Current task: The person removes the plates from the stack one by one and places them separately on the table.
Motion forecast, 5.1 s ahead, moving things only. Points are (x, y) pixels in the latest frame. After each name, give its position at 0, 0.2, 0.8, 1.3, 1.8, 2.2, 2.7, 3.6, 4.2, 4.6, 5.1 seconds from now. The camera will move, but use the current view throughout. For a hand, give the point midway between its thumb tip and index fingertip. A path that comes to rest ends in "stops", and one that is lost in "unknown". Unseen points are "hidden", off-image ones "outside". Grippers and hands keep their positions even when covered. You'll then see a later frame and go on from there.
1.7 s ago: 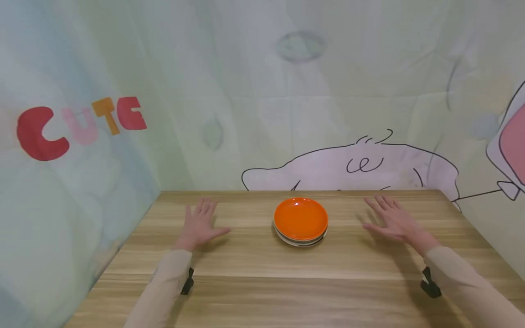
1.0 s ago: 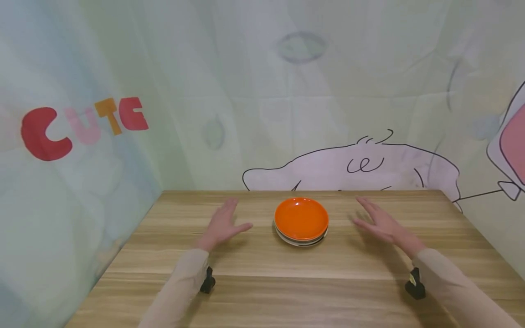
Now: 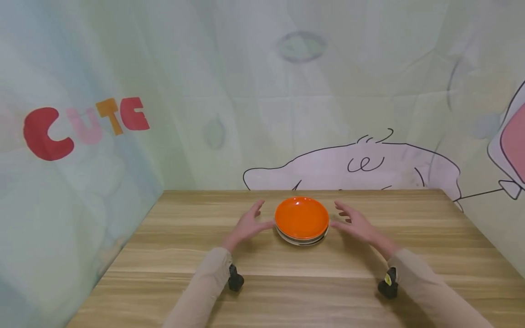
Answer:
orange plate: (302, 218) (302, 218) (302, 218) (301, 217) (303, 217) (307, 217) (311, 219) (322, 212) (336, 207) (346, 204) (354, 204)
left hand: (260, 210) (265, 212) (273, 216) stops
right hand: (322, 211) (318, 212) (310, 215) (311, 213) (313, 212) (316, 211) (321, 212) (332, 205) (347, 202) (357, 201) (364, 202)

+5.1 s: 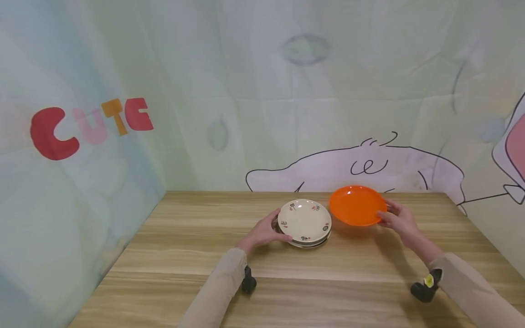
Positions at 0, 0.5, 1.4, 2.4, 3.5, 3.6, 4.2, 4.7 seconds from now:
orange plate: (358, 206) (361, 210) (360, 219) stops
right hand: (368, 204) (370, 210) (370, 219) (370, 224) (371, 223) (372, 220) (353, 210) (327, 209)

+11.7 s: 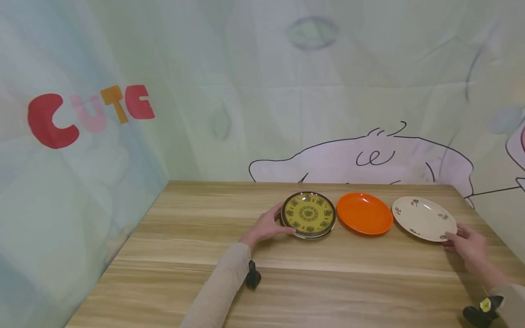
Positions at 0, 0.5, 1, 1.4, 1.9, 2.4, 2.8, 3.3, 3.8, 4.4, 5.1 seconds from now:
right hand: (440, 228) (440, 228) (440, 221) (414, 209) (382, 199) (352, 200) (336, 203) (323, 207) (321, 211) (321, 211) (325, 210)

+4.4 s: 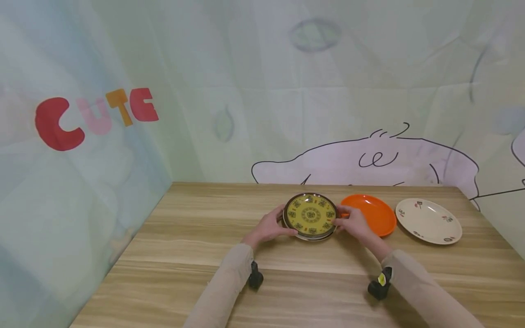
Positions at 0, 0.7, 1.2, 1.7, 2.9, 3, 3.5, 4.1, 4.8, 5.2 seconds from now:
yellow patterned plate with dark rim: (311, 215) (315, 216) (319, 217) (325, 216) (345, 224) (346, 224) (355, 229) (369, 247) (378, 259) (380, 266)
right hand: (323, 213) (327, 211) (331, 212) (337, 211) (360, 220) (361, 221) (371, 226) (385, 243) (391, 253) (393, 258)

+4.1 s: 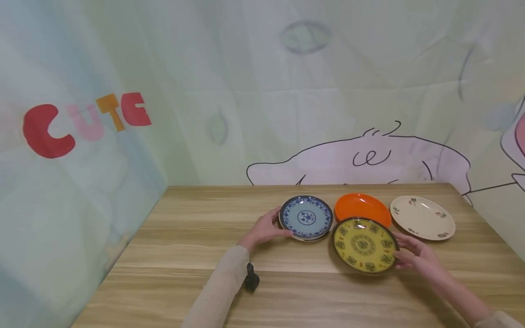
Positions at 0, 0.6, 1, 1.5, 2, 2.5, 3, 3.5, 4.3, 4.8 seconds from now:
yellow patterned plate with dark rim: (364, 245) (373, 258) (376, 264) (379, 270) (381, 270) stops
right hand: (380, 241) (387, 251) (389, 255) (392, 260) (392, 260) (396, 259) (395, 258) (394, 257) (359, 222) (326, 216)

